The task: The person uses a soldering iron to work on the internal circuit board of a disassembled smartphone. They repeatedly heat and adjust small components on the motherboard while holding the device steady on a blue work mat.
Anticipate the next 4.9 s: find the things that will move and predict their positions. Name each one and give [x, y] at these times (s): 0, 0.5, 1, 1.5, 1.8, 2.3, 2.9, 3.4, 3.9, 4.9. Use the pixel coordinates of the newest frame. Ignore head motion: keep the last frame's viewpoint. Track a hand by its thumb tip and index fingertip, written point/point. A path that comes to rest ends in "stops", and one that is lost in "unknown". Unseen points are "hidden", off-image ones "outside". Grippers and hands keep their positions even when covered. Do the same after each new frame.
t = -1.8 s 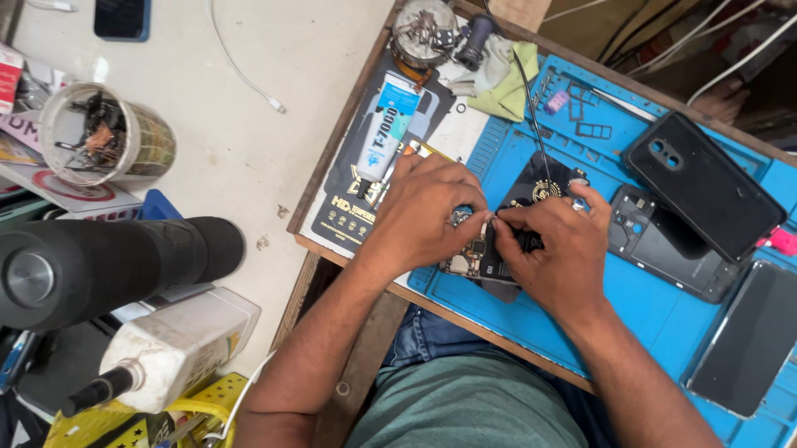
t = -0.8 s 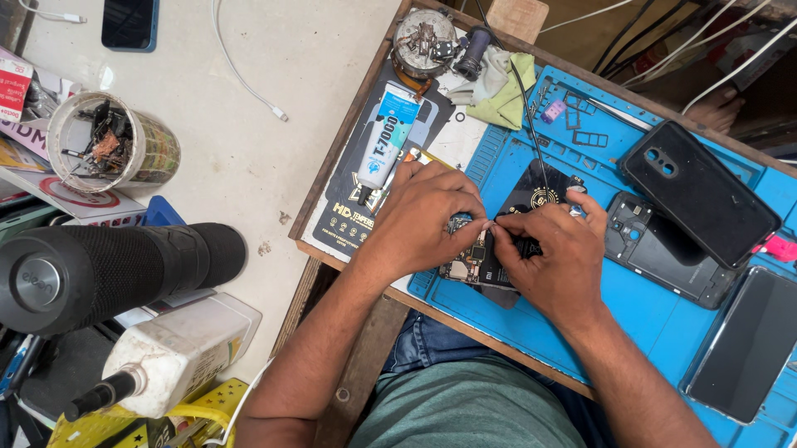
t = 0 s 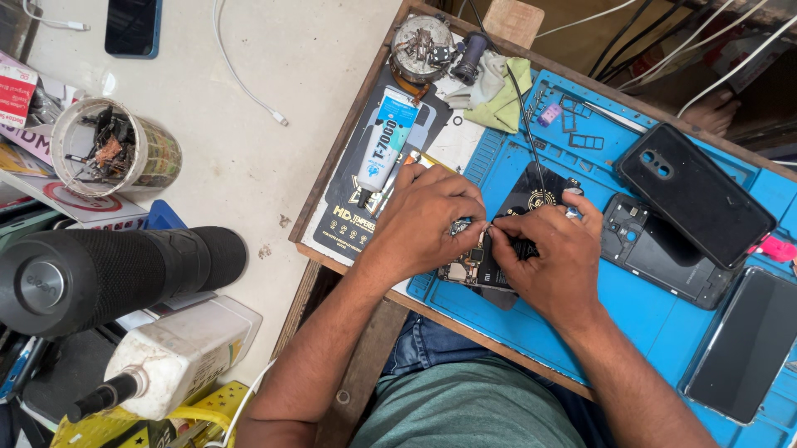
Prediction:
thin black cable with wire leads: [523, 107] [522, 108] [528, 113] [532, 116] [532, 115] [529, 118] [530, 119] [528, 117] [530, 118] [539, 120]
left hand: [483, 229]/[478, 227] [478, 241]/[478, 225] [472, 228]/[473, 222] [487, 234]/[482, 214] [497, 239]/[491, 226] [495, 235]/[497, 224] [498, 236]/[496, 221] [496, 231]/[494, 220] [499, 216]/[492, 222] [491, 228]/[493, 202]
right hand: [492, 232]/[498, 231] [497, 237]/[504, 230] [503, 237]/[511, 226] [499, 231]/[514, 226] [498, 230]/[515, 226] [501, 235]/[508, 222] [504, 230]/[511, 223] [505, 234]/[515, 225] [503, 231]/[515, 224] [508, 222]/[519, 219]

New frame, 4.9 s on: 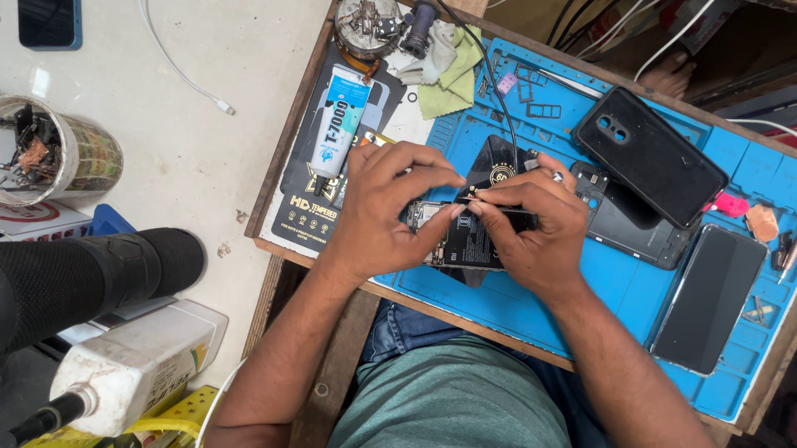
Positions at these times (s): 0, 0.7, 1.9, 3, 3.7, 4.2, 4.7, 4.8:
thin black cable with wire leads: [498, 95] [495, 95] [497, 97] [483, 97] stops
left hand: [454, 214]/[455, 186] [450, 201]/[453, 196] [455, 219]/[449, 204] [430, 211]/[442, 191] [431, 205]/[433, 201] stops
right hand: [474, 205]/[484, 201] [465, 212]/[473, 213] [463, 210]/[474, 212] [461, 216]/[468, 213] [456, 208]/[462, 206] stops

